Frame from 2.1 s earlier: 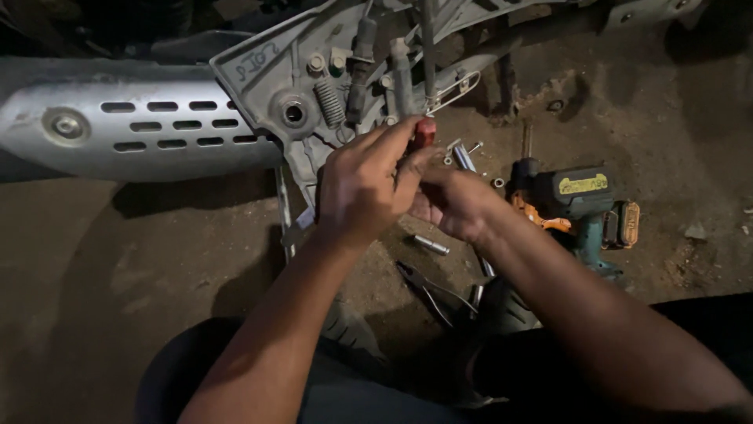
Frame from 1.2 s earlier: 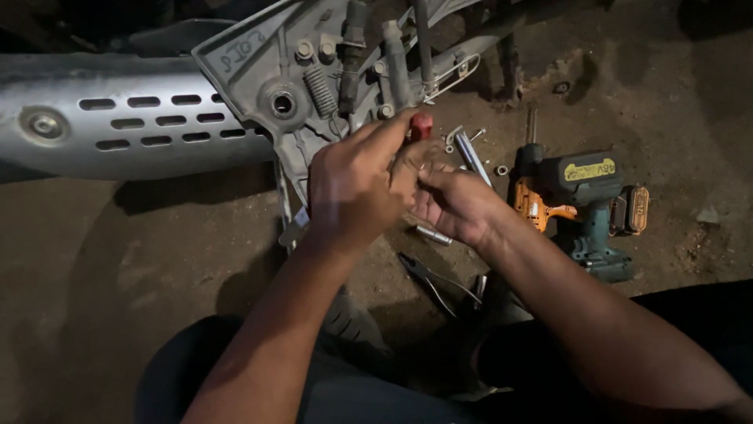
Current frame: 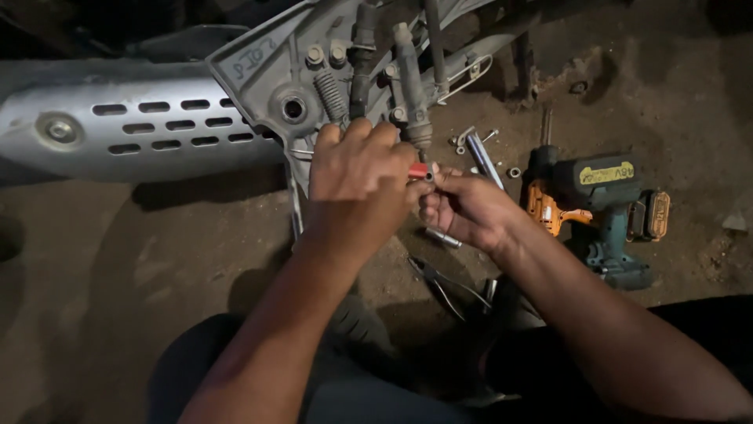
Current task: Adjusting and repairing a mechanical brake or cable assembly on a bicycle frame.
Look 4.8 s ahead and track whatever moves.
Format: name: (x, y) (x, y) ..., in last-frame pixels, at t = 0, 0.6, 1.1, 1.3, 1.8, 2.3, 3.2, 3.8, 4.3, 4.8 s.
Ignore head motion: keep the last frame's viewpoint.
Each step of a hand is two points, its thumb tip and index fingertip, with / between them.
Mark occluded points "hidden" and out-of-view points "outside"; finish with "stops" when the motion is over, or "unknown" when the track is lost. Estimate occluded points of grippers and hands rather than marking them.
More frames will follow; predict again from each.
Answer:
red-handled screwdriver: (412, 172) (419, 176) (416, 173) (413, 172) (414, 170) (412, 175) (424, 180) (418, 182) (421, 257) (410, 211)
left hand: (415, 183)/(402, 165) (402, 163)/(410, 167) (418, 183)/(407, 158) (414, 184)/(405, 163) (403, 168)/(399, 161) (398, 159)/(397, 161) (428, 183)/(417, 167) (422, 194)/(407, 173) (453, 250)/(445, 252) (427, 188)/(428, 184)
right hand: (437, 172)/(431, 175) (438, 171)/(431, 175) (431, 164)/(422, 156) (431, 166)/(428, 156) (434, 163)/(434, 157) (430, 168)/(422, 165) (429, 152)/(423, 157) (422, 163)/(417, 164) (431, 175)/(422, 160) (499, 140)/(494, 121)

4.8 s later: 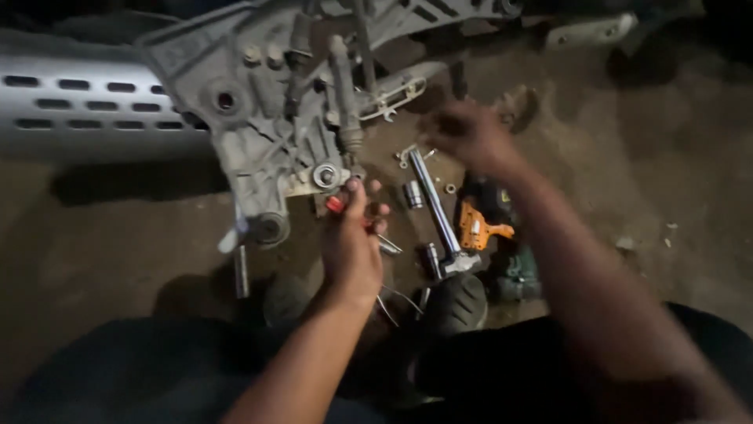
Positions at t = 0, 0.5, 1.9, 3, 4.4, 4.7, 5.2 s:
red-handled screwdriver: (341, 208) (352, 239) hidden (358, 216) (350, 211) (356, 207) (361, 209)
metal-handled hammer: (437, 214) (437, 214) (437, 214) (437, 214) (568, 213) (486, 261) (461, 208)
teal cordless impact wrench: (518, 265) (533, 264) hidden (590, 266) stops
left hand: (357, 188)/(359, 185) (352, 198)/(350, 195) (344, 259)/(343, 262) (342, 173)/(356, 177) (350, 182)/(357, 182) (349, 176)/(359, 181) (355, 172)/(361, 177)
right hand: (427, 150)/(424, 134) (510, 226)/(511, 202) (484, 90)/(481, 84) (406, 206)/(409, 199) (545, 191)/(524, 184) (477, 248)/(475, 241) (451, 233)/(458, 219)

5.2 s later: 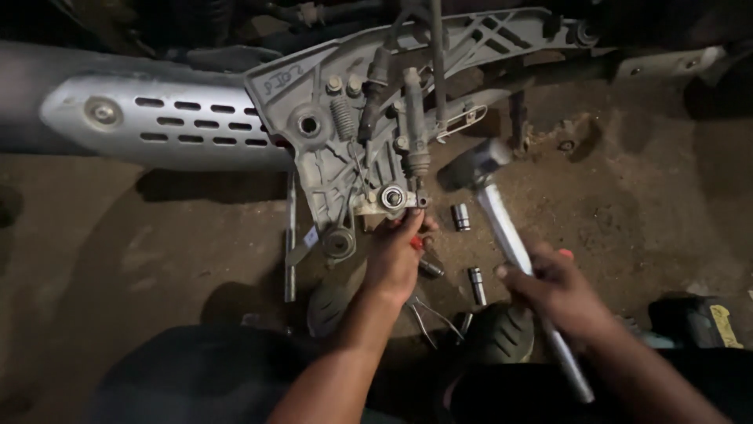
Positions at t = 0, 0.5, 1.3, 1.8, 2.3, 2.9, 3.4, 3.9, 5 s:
red-handled screwdriver: (415, 244) (395, 249) (396, 298) (396, 329) stops
metal-handled hammer: (518, 253) (468, 247) (465, 256) (464, 260) (470, 289) (477, 284) (481, 285) (482, 282) (482, 302)
left hand: (415, 209)/(420, 215) (409, 210)/(407, 213) (452, 290)/(455, 245) (410, 200)/(408, 198) (419, 201)/(425, 190) (411, 207)/(427, 188) (408, 207)/(412, 202) (415, 212)/(414, 200) (414, 212)/(425, 201)
right hand: (506, 279)/(513, 264) (476, 281)/(478, 236) (474, 292)/(469, 239) (462, 287)/(471, 241) (463, 309)/(464, 263) (470, 303)/(468, 262) (475, 309)/(470, 261) (475, 308)/(472, 261) (474, 310)/(471, 286)

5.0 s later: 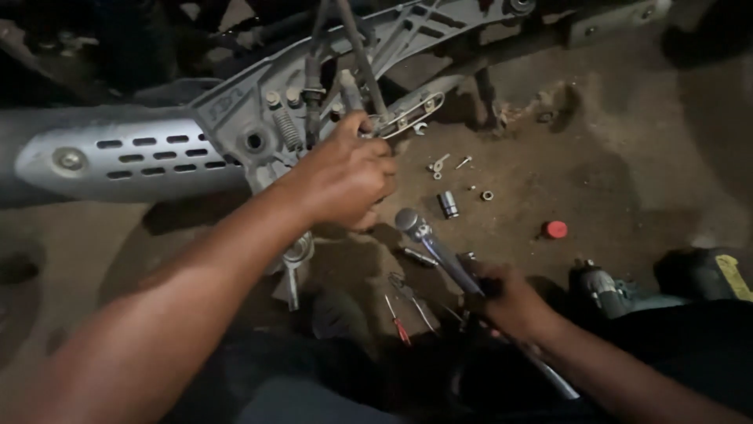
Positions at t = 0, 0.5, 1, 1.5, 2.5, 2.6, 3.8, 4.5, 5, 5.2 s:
metal-handled hammer: (469, 286) (473, 281) (470, 284) (458, 291) (461, 284) (460, 286) (463, 283) (458, 281) (419, 256) (419, 256)
left hand: (373, 209)/(384, 195) (369, 216)/(376, 195) (372, 212)/(380, 191) (368, 211)/(371, 195) (375, 210)/(371, 194) (369, 208)/(367, 195) (371, 207)/(373, 199) (372, 213)/(374, 196) (372, 204)/(381, 181) (361, 200)/(390, 178)
right hand: (461, 297)/(457, 271) (467, 296)/(459, 252) (461, 298)/(451, 256) (454, 308)/(452, 285) (452, 303)/(438, 253) (451, 302)/(438, 243) (455, 304)/(446, 250) (483, 289)/(471, 275) (401, 193)/(389, 189) (397, 194)/(385, 191)

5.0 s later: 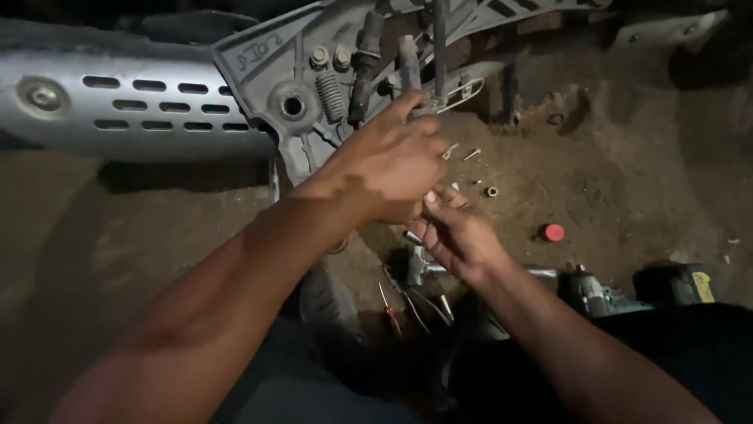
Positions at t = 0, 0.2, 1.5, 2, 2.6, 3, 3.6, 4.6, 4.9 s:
red-handled screwdriver: (391, 316) (391, 316) (391, 316) (391, 316) (391, 316) (391, 316) (391, 316) (440, 249) (468, 212)
left hand: (407, 204)/(418, 180) (395, 199)/(429, 178) (418, 182)/(433, 171) (422, 188)/(463, 160) (385, 189)/(412, 180) (400, 180)/(408, 180) (399, 180)/(414, 180) (384, 184)/(404, 193) (385, 189)/(403, 183)
right hand: (431, 193)/(417, 186) (428, 195)/(413, 189) (425, 195)/(423, 198) (424, 193)/(420, 188) (444, 199)/(431, 189) (436, 186)/(432, 187) (436, 197)/(434, 188) (427, 267)/(418, 258) (478, 225)/(470, 212)

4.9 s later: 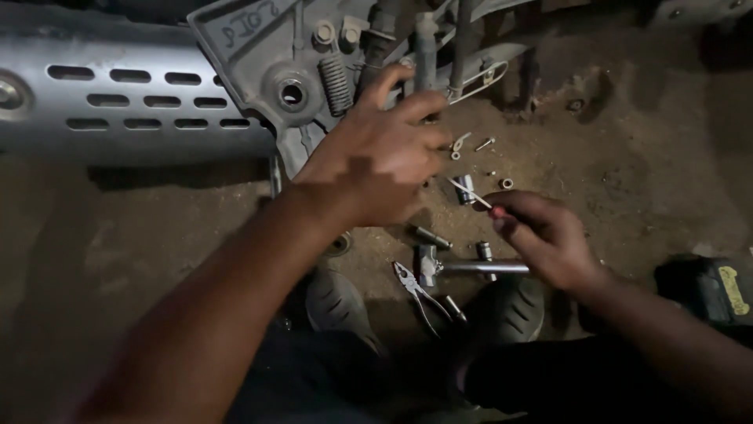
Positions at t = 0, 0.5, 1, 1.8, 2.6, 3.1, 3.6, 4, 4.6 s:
red-handled screwdriver: (497, 212) (484, 198) (482, 180) (486, 175) (484, 181) (487, 173) stops
left hand: (401, 186)/(421, 179) (404, 192)/(426, 187) (403, 185)/(415, 195) (444, 158)/(446, 152) (520, 195)/(522, 166) (522, 189)/(500, 167) (522, 185)/(496, 166) (522, 183)/(496, 157) (524, 183)/(498, 158)
right hand: (501, 223)/(492, 208) (488, 203)/(473, 185) (488, 179)/(473, 171) (492, 170)/(476, 165) (597, 101)/(555, 106) (449, 193)/(441, 200) (429, 175)/(419, 178) (426, 176)/(417, 186) (442, 182)/(431, 187)

